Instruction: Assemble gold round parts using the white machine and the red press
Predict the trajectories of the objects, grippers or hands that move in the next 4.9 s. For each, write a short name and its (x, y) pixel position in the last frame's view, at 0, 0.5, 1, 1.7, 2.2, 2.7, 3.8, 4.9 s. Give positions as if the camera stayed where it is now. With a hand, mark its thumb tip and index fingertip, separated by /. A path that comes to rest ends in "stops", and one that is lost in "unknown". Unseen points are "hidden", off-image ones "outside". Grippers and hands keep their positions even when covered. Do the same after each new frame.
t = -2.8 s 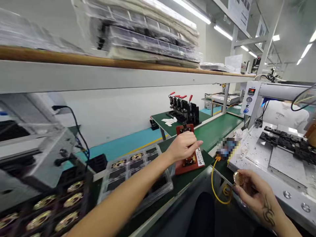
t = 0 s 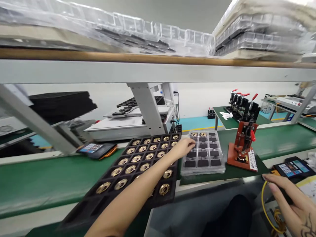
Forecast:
gold round part: (194, 144) (214, 145) (243, 146) outside hidden hidden hidden hidden
left hand: (194, 145)/(195, 145) (205, 135)/(200, 135) (243, 147)/(238, 146) outside outside unknown

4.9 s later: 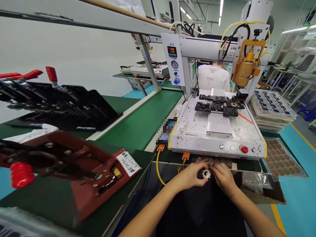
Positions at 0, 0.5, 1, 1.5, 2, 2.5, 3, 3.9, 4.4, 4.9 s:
red press toggle lever: (22, 175) (22, 175) (22, 175) (22, 175) (22, 175) (22, 175) (22, 175) (28, 189) outside outside
gold round part: (206, 174) (212, 173) (204, 181) (203, 187) (203, 191) (203, 186) (194, 182) (156, 186) (122, 177) (104, 181)
small brown disc: hidden (224, 174) (218, 178) (214, 185) (205, 191) (205, 186) (196, 180) (168, 173) (137, 167) (119, 172)
left hand: (205, 181)/(209, 172) (211, 180)/(212, 171) (208, 186)/(204, 174) (199, 187)/(205, 175) (200, 191)/(206, 176) (205, 192)/(207, 178) (196, 187)/(192, 172) (56, 183)/(26, 208) outside unknown
right hand: (213, 172)/(210, 168) (226, 174)/(224, 173) (219, 175)/(220, 176) (215, 181)/(218, 188) (207, 186)/(211, 193) (209, 186)/(213, 190) (198, 182)/(199, 181) (167, 182)/(166, 167) (133, 175)/(134, 163) (115, 180)/(116, 172)

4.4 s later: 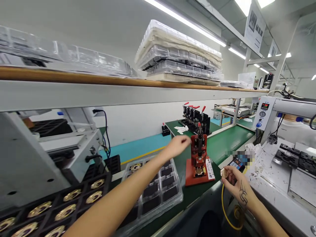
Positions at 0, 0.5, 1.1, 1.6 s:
gold round part: (224, 173) (211, 169) (227, 191) (253, 214)
small brown disc: (224, 173) (211, 169) (229, 188) (253, 214)
right hand: (222, 177)/(223, 169) (209, 172)/(209, 168) (225, 197)/(226, 190) (251, 222)/(251, 208)

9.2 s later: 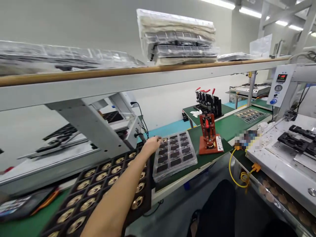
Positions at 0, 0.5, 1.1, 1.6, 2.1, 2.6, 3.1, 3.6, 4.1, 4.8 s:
gold round part: hidden hidden outside outside outside outside outside (301, 142) (298, 154) (264, 189)
gold round part: hidden hidden (242, 156) (314, 177) outside outside outside outside outside outside

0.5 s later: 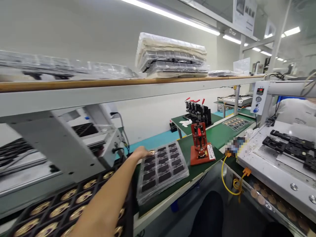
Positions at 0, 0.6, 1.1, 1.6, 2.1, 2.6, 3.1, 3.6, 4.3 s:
gold round part: hidden outside outside outside outside (312, 134) (280, 142) (279, 152) (256, 192)
gold round part: hidden (235, 160) (292, 170) outside outside outside outside outside outside

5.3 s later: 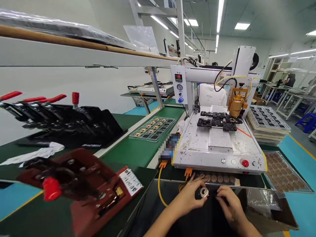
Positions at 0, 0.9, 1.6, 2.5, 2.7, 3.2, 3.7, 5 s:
gold round part: (204, 192) (204, 199) (201, 199) (203, 204) (203, 205) (202, 202) (195, 195) (155, 180)
small brown disc: hidden (218, 193) (217, 197) (203, 205) (203, 205) (203, 203) (195, 195) (155, 180)
left hand: (203, 200)/(205, 190) (204, 197)/(204, 189) (196, 197)/(202, 190) (198, 203)/(206, 192) (199, 205)/(206, 193) (203, 208)/(205, 197) (195, 201)/(193, 193) outside
right hand: (220, 196)/(218, 197) (219, 190)/(219, 191) (218, 191)/(221, 199) (207, 200)/(211, 208) (207, 201)/(211, 208) (207, 203)/(212, 206) (197, 195)/(200, 197) (153, 188)/(153, 177)

